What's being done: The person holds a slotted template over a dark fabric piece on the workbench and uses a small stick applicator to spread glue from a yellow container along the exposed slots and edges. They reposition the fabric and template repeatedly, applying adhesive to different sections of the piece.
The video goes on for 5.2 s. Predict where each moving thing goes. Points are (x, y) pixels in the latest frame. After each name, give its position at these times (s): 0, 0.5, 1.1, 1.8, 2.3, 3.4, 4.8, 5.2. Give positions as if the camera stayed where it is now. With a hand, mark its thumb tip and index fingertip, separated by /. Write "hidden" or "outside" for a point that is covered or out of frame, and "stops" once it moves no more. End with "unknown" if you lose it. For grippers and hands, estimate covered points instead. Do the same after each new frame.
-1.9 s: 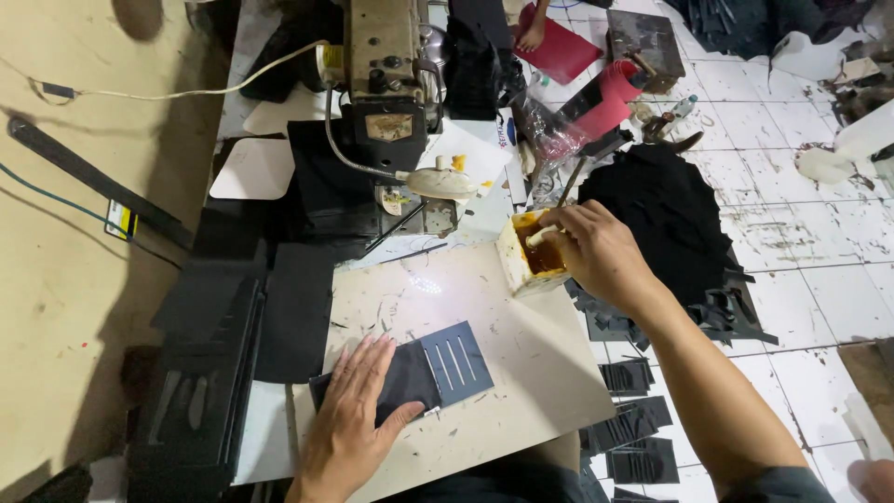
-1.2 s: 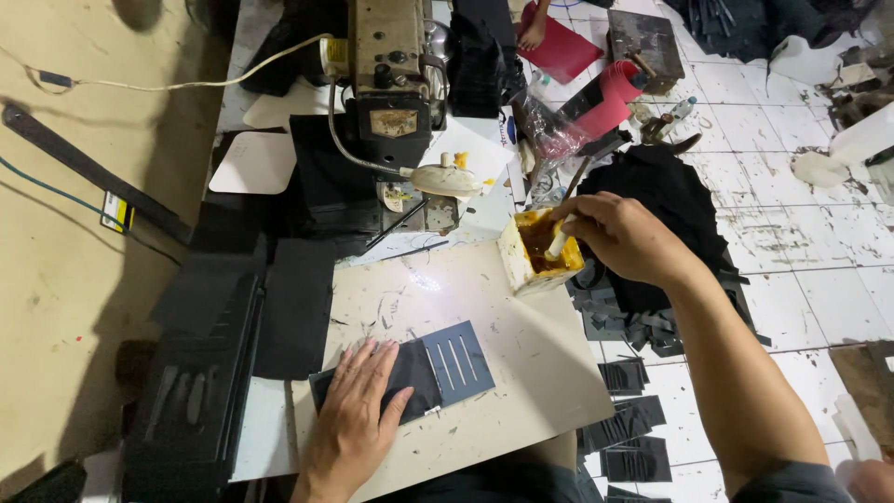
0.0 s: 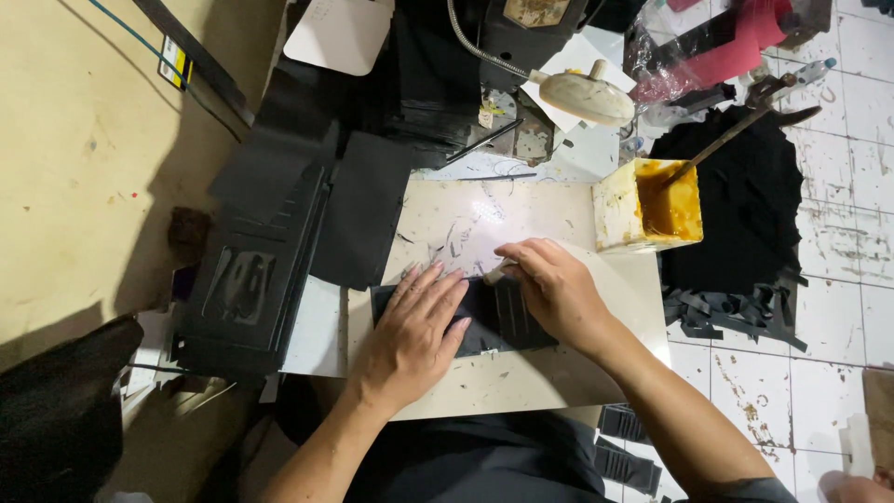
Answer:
small white glue applicator stick: (500, 272) (499, 335) (496, 281) (496, 282) (490, 289) (508, 329) (642, 311) (532, 290)
dark slotted card panel: (500, 314) (500, 314) (500, 314) (500, 314) (500, 314) (492, 303) (482, 273) (482, 273)
left hand: (470, 319)/(468, 282) (470, 318)/(466, 285) (400, 285)/(403, 236) (406, 288)/(399, 238) (429, 294)/(417, 250) (463, 323)/(451, 274) (434, 253)/(425, 200) (446, 255)/(436, 198)
right hand: (509, 266)/(498, 251) (520, 331)/(498, 323) (512, 274)/(494, 262) (508, 281)/(498, 269) (504, 287)/(487, 279) (513, 326)/(508, 322) (665, 295)/(649, 288) (541, 286)/(532, 279)

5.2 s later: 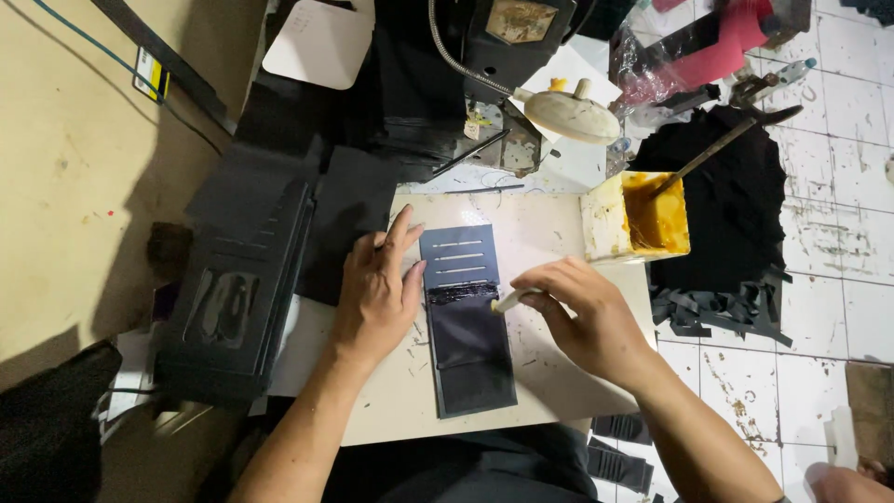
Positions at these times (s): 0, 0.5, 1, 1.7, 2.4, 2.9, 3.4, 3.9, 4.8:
small white glue applicator stick: (511, 299) (504, 306) (528, 338) (429, 303) (510, 292) (536, 187) (537, 196) (532, 211) (532, 211)
black rectangular fabric piece: (348, 218) (348, 218) (348, 218) (348, 218) (348, 218) (348, 218) (348, 218) (348, 218) (363, 252)
left hand: (425, 263)/(413, 206) (424, 263)/(415, 205) (417, 258)/(405, 203) (424, 258)/(413, 201) (423, 258)/(414, 199) (429, 258)/(424, 201) (431, 266)/(428, 209) (426, 266)/(425, 214) (355, 228)/(349, 219)
right hand: (520, 294)/(512, 287) (516, 298)/(504, 289) (553, 346)/(536, 326) (447, 297)/(431, 293) (531, 300)/(520, 290) (543, 220)/(532, 188) (534, 221)/(533, 202) (538, 251)/(520, 236) (518, 279)/(508, 265)

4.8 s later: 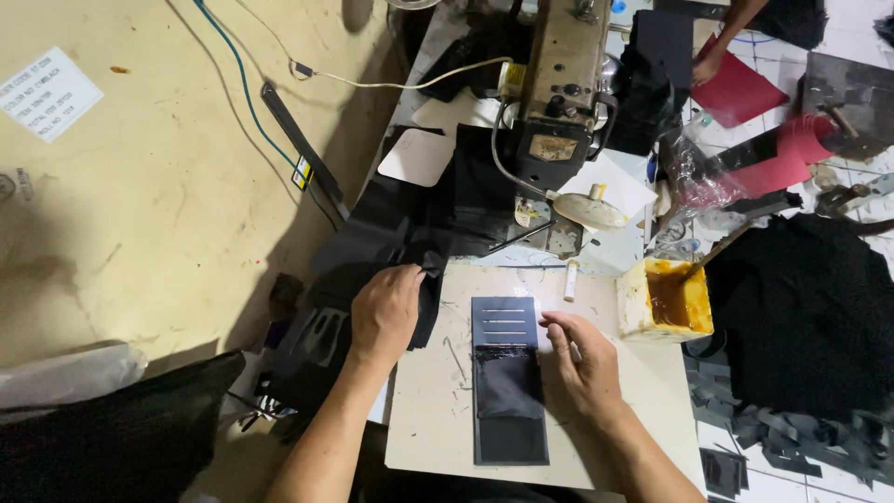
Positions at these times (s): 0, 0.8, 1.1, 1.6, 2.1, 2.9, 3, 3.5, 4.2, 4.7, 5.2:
black rectangular fabric piece: (425, 296) (414, 293) (465, 339) (515, 455) (508, 419) (509, 413) (509, 412) (508, 414) (511, 419) (515, 418) (521, 419)
left hand: (421, 276)/(417, 269) (378, 280)/(380, 270) (430, 351)/(450, 350) (498, 425)/(488, 439) (483, 376)/(469, 388) (485, 377)/(470, 393) (485, 378)/(469, 393) (485, 380)/(467, 398) (503, 406)/(482, 362) (507, 397)/(488, 353) (505, 391)/(490, 350)
right hand: (549, 328)/(542, 316) (436, 296)/(460, 223) (536, 311)/(495, 279) (535, 435)/(552, 347) (535, 383)/(565, 328) (531, 363)/(568, 310) (530, 361)/(566, 308) (529, 363)/(563, 309) (533, 364)/(566, 310) (535, 361)/(569, 307) (541, 345)/(579, 294)

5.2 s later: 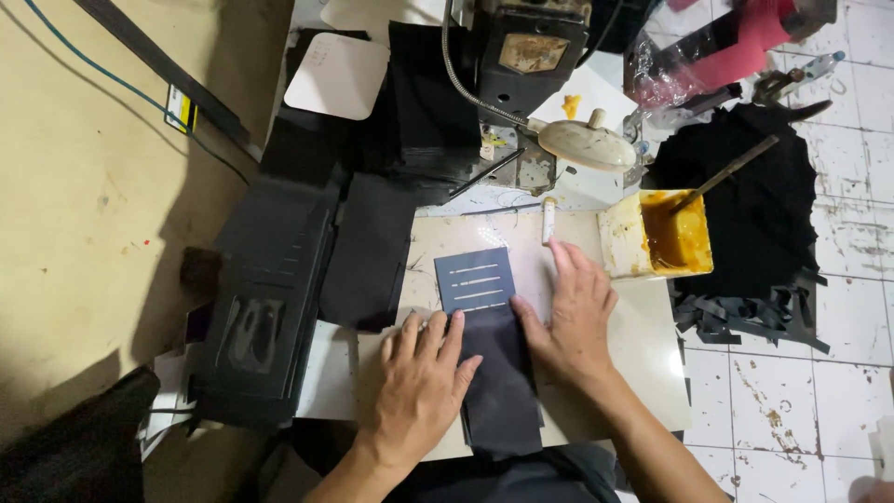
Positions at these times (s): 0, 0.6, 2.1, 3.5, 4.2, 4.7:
small white glue applicator stick: (549, 221) (549, 221) (549, 221) (549, 221) (549, 204) (711, 236)
dark slotted card panel: (476, 298) (484, 285) (473, 294) (516, 356) (500, 345) (495, 341)
black rectangular fabric piece: (499, 381) (496, 399) (498, 397) (467, 413) (400, 362) (394, 360)
left hand: (480, 358)/(459, 314) (439, 322)/(455, 277) (394, 366)/(396, 323) (474, 393)/(475, 344) (476, 326)/(486, 297) (466, 341)/(465, 310)
right hand: (513, 299)/(554, 240) (452, 372)/(460, 300) (439, 359)/(444, 277) (529, 251)/(560, 211) (545, 226)/(549, 217) (712, 253)/(714, 234)

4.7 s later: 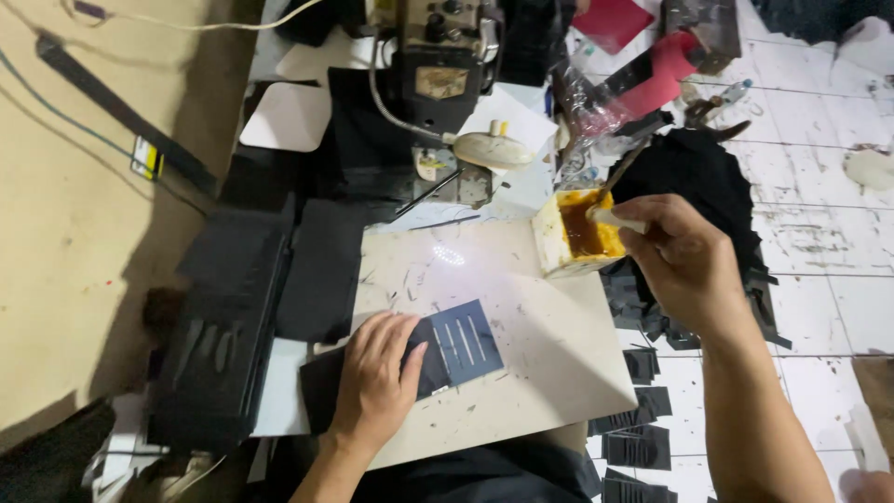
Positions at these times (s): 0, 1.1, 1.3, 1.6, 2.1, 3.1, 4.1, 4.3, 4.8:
small white glue applicator stick: (616, 219) (597, 226) (600, 229) (519, 326) (442, 307) (456, 362) (453, 372) (450, 354) (454, 361)
right hand: (625, 236)/(622, 219) (611, 217)/(599, 203) (613, 224)/(600, 205) (536, 326)/(517, 306) (446, 301)/(435, 287) (473, 356)/(447, 347) (452, 369)/(447, 366) (456, 351)/(447, 348) (458, 357)/(449, 354)

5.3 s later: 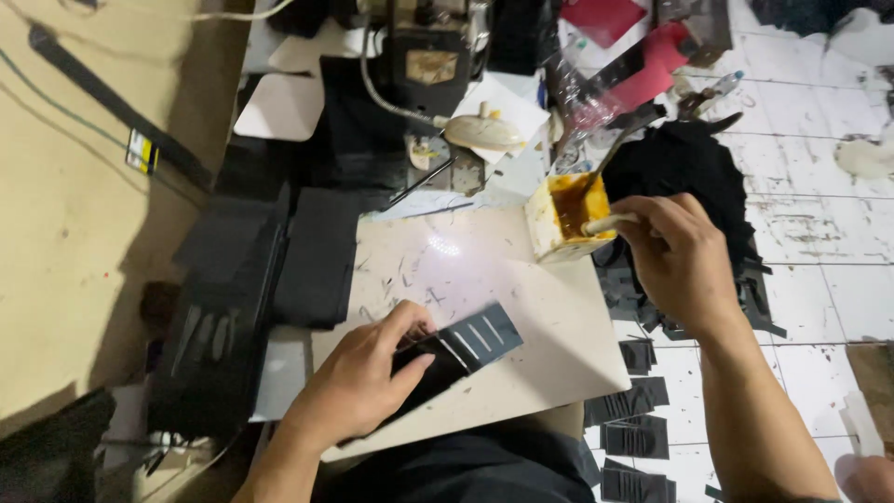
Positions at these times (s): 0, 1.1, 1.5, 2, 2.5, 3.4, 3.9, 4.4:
small white glue applicator stick: (606, 224) (518, 309) (470, 294) (477, 336) (504, 338) (404, 337) (459, 330) (479, 223)
dark slotted card panel: (467, 345) (429, 292) stops
black rectangular fabric piece: (412, 381) (447, 378) stops
left hand: (422, 365)/(427, 335) (395, 284)/(383, 236) (394, 284)/(384, 236) (394, 284)/(383, 236) (388, 282)/(376, 236) (393, 281)/(380, 234) (389, 278)/(373, 235) (383, 295)/(373, 245)
right hand: (623, 228)/(619, 209) (533, 302)/(520, 291) (479, 292)/(472, 280) (487, 330)/(477, 324) (523, 347)/(517, 334) (412, 332)/(404, 327) (487, 347)/(466, 335) (484, 244)/(476, 218)

